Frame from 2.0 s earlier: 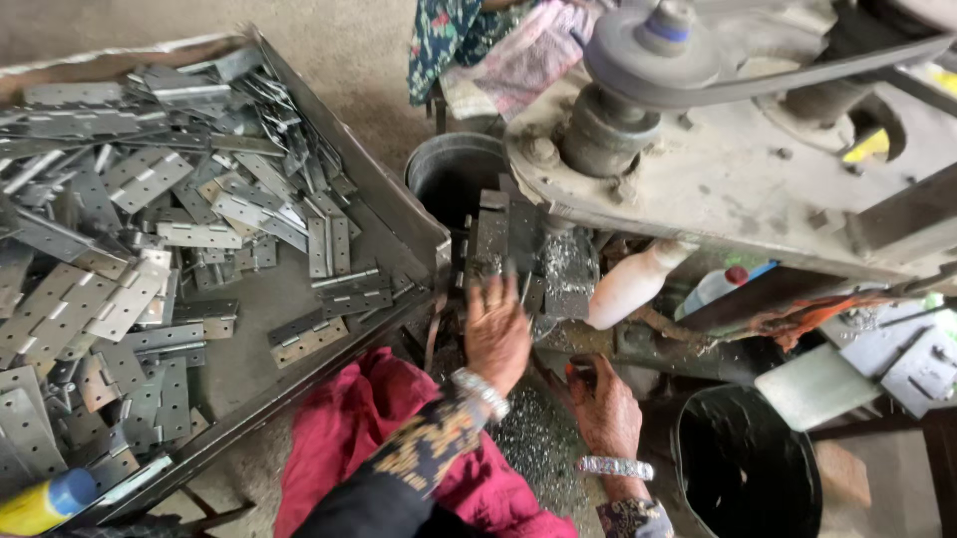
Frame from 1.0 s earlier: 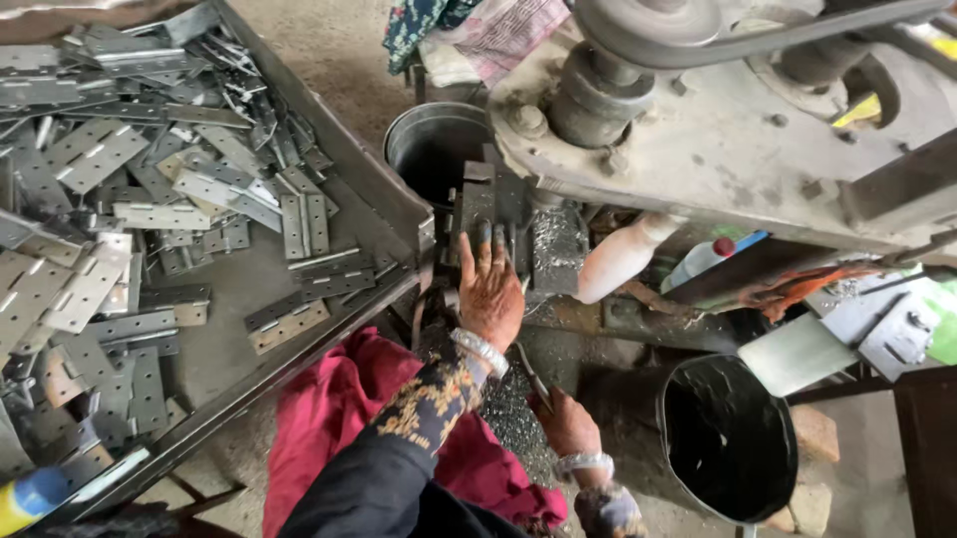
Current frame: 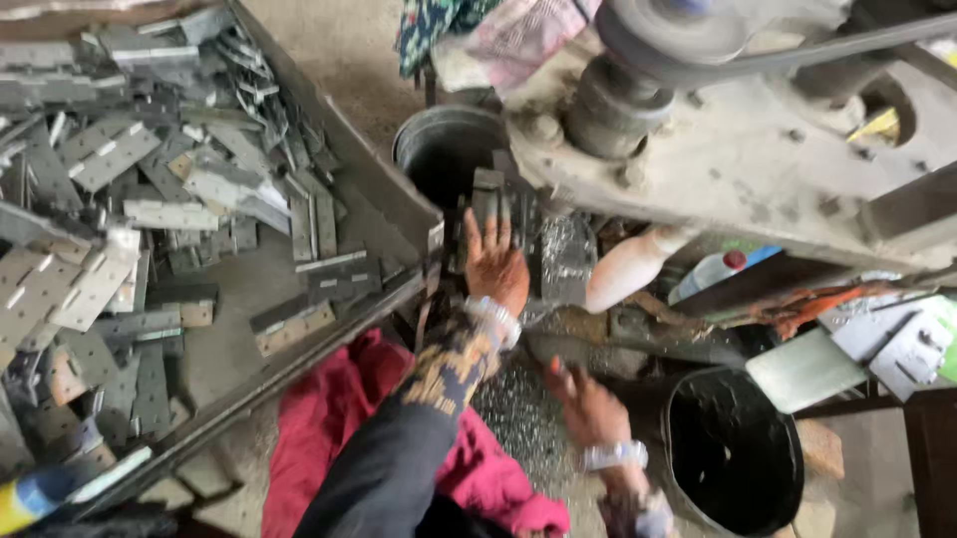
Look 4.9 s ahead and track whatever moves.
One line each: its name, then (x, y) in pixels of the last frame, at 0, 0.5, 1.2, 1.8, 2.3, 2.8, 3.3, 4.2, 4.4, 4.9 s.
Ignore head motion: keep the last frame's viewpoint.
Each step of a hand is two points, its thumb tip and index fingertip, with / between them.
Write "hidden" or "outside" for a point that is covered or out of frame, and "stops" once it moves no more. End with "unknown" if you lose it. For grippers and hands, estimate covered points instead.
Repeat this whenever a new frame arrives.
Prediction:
metal machine lever: (538, 363) (554, 382) (543, 349) (545, 362) (549, 369) (538, 346) (542, 345) (536, 357) stops
steel hinge: (313, 223) (313, 223) (313, 223) (313, 223) (304, 246) (491, 284) (526, 220) (521, 217) (523, 213) (524, 200)
left hand: (509, 251)/(511, 219) (433, 297)/(425, 281) (343, 264)/(344, 260) (343, 265)/(321, 256) (298, 254)/(295, 237) (469, 286)/(465, 251) (527, 280)/(518, 271) (520, 279)/(511, 256) (524, 281)/(515, 268) (525, 264)/(522, 239)
right hand: (555, 389)/(566, 378) (584, 372)/(593, 359) (566, 340)/(592, 329) (567, 354)/(583, 348) (572, 364)/(587, 357) (557, 348)/(575, 338) (559, 357)/(574, 343) (553, 389)/(562, 370) (551, 386)/(558, 377) (559, 376)/(568, 393)

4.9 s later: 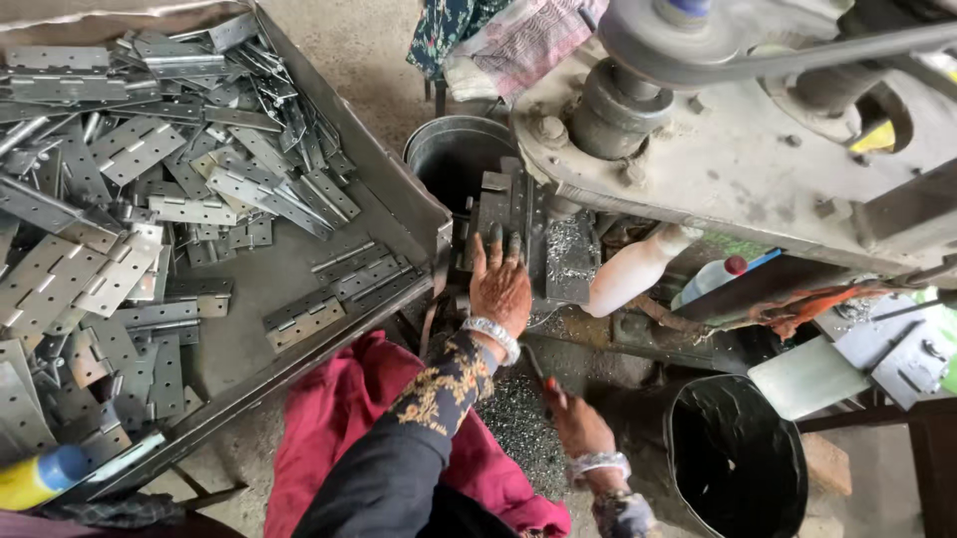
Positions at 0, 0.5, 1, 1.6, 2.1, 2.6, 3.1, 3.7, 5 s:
steel hinge: (520, 206) (516, 207) (517, 242) (525, 235) (522, 222) (520, 204) (522, 201) (494, 195) hidden
brownish steel hinge: (304, 320) (304, 320) (304, 320) (304, 320) (304, 320) (304, 320) (304, 320) (304, 320) (277, 307)
left hand: (523, 269)/(520, 246) (522, 256)/(512, 258) (513, 304)/(510, 274) (525, 303)/(516, 292) (527, 286)/(516, 275) (525, 272)/(518, 259) (521, 268)/(511, 264) (520, 253)/(509, 247) (270, 301)/(250, 279)
right hand: (556, 382)/(565, 401) (561, 405)/(567, 399) (572, 350)/(577, 345) (555, 354)/(570, 355) (550, 390)/(559, 395) (556, 380)/(565, 386) (553, 387)/(561, 368) (547, 393)/(556, 399) (565, 354)/(577, 350)

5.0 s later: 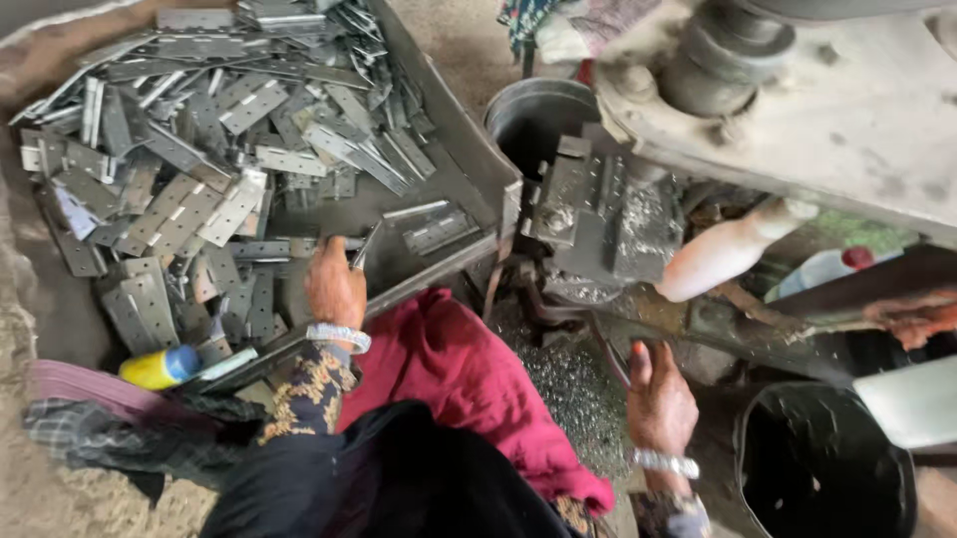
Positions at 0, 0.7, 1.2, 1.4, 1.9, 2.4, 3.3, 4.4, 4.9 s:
metal machine lever: (609, 353) (606, 328) (596, 347) (595, 350) (596, 343) (604, 342) (603, 318) (601, 341) (591, 357)
brownish steel hinge: (362, 254) (598, 211) (601, 193) (601, 185) (603, 170) (606, 162) (601, 214) (604, 172) (599, 174)
left hand: (357, 249)/(341, 227) (593, 273)/(582, 257) (599, 248)/(589, 234) (597, 238)/(589, 215) (600, 229)/(595, 206) (607, 216)/(599, 200) (585, 283)/(576, 279) (594, 239)/(585, 226) (602, 229)/(587, 216)
right hand: (637, 336)/(651, 333) (620, 335)/(638, 336) (614, 364)/(627, 363) (616, 371)/(631, 370) (612, 362)/(630, 363) (616, 356)/(629, 363) (617, 324)/(644, 320) (609, 381)/(623, 369) (612, 370)/(619, 373)

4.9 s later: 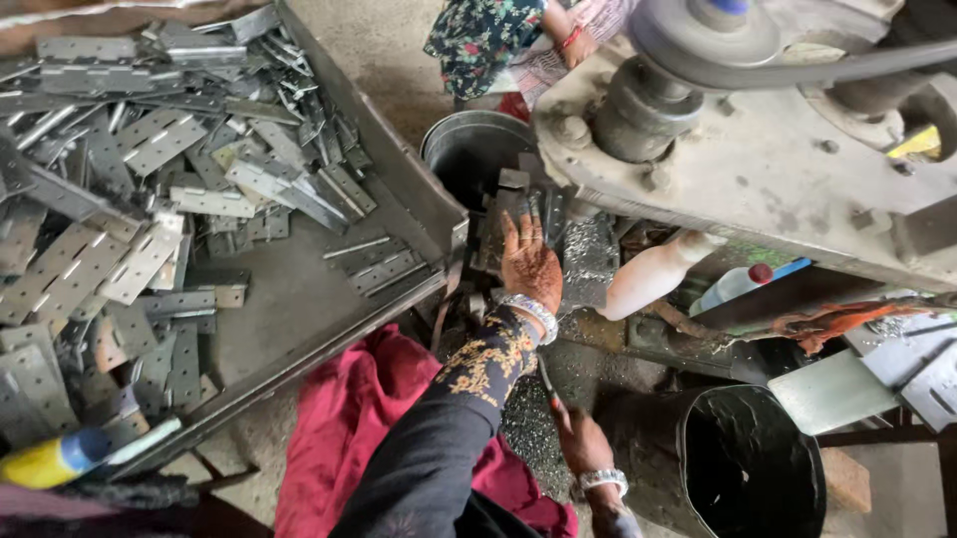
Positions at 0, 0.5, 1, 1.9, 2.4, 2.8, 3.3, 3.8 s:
metal machine lever: (546, 380) (568, 383) (578, 390) (566, 366) (555, 370) (557, 359) (549, 379) (555, 372)
shiny steel hinge: (287, 191) (287, 191) (291, 209) (344, 266) stops
gray steel hinge: (345, 190) (345, 190) (352, 210) (548, 269) (548, 220) (552, 206) (546, 207) (556, 200)
left hand: (549, 257)/(535, 244) (394, 266)/(380, 243) (355, 201)/(358, 201) (549, 313)/(555, 284) (544, 286)/(535, 278) (546, 272)/(540, 261) (544, 259)/(541, 233) (548, 241)/(540, 227)
right hand: (567, 390)/(572, 393) (600, 369)/(626, 356) (617, 368)/(630, 357) (583, 350)/(608, 343) (571, 380)/(593, 378) (573, 398)/(584, 382) (569, 402)/(575, 395) (564, 397)/(578, 405)

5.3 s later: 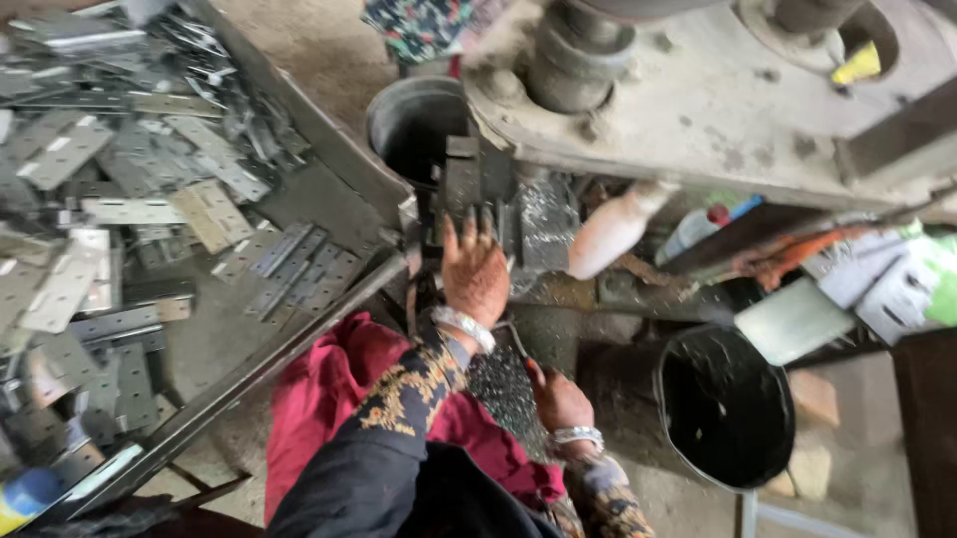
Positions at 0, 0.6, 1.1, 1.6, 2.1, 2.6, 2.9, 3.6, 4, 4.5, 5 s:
metal machine lever: (520, 348) (526, 342) (528, 336) (539, 349) (532, 345) (521, 322) (528, 321) (531, 330) (528, 339) (536, 342) (530, 356)
dark steel hinge: (317, 284) (317, 284) (317, 284) (325, 269) (363, 280) (324, 232) (332, 265) (507, 202) (505, 194) (509, 182) (499, 185)
gray steel hinge: (496, 194) (499, 192) (499, 171) hidden hidden hidden hidden hidden hidden hidden hidden
left hand: (509, 256)/(493, 238) (502, 244)/(495, 232) (503, 224)/(492, 222) (330, 275)/(306, 266) (368, 271)/(338, 258) (311, 284)/(305, 272) (304, 276)/(308, 256) (514, 265)/(497, 242) (510, 255)/(495, 230) (513, 244)/(502, 223) (506, 232)/(499, 208)
right hand: (537, 365)/(553, 378) (541, 367)/(551, 353) (548, 366)/(549, 342) (571, 340)/(596, 323) (556, 344)/(576, 340) (532, 340)/(552, 337) (532, 341)/(558, 343) (534, 356)/(557, 345) (542, 360)/(553, 364) (548, 371)/(562, 372) (544, 365)/(559, 375)

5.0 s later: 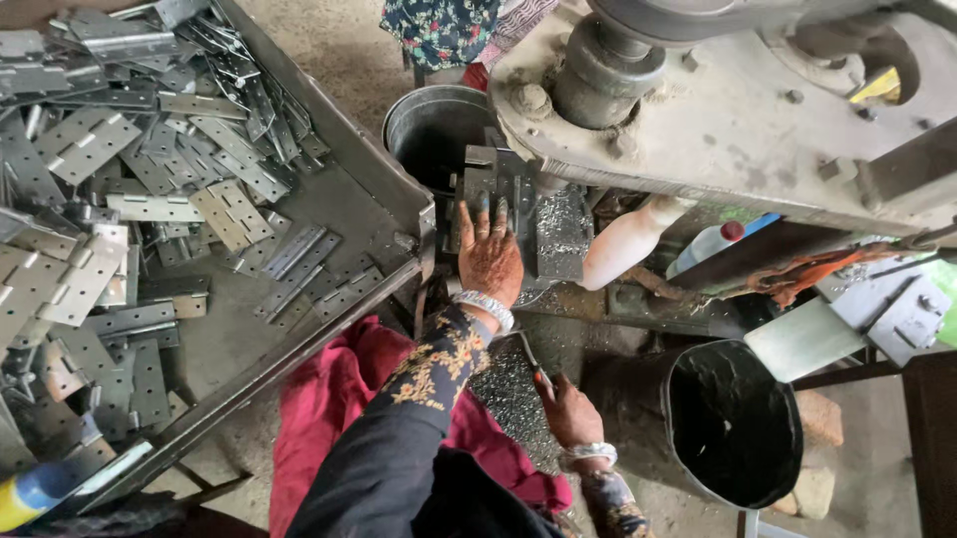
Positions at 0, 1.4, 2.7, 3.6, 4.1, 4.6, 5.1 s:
metal machine lever: (534, 363) (531, 338) (531, 361) (524, 346) (537, 378) (551, 365) (550, 365)
dark steel hinge: (510, 191) (507, 218) (509, 207) (505, 179) hidden hidden hidden
shiny steel hinge: (298, 271) (298, 271) (298, 271) (298, 271) (298, 271) (311, 242) (287, 268)
left hand: (514, 238)/(507, 214) (509, 289)/(505, 264) (515, 257)/(505, 234) (507, 243)/(502, 232) (483, 271)/(475, 253) (323, 250)/(314, 247) (280, 282)/(272, 264)
right hand: (547, 372)/(562, 383) (542, 349)/(563, 339) (547, 374)/(559, 374) (544, 367)/(552, 370) (549, 391)/(565, 376) (583, 345)/(592, 334) (585, 339)/(586, 339)

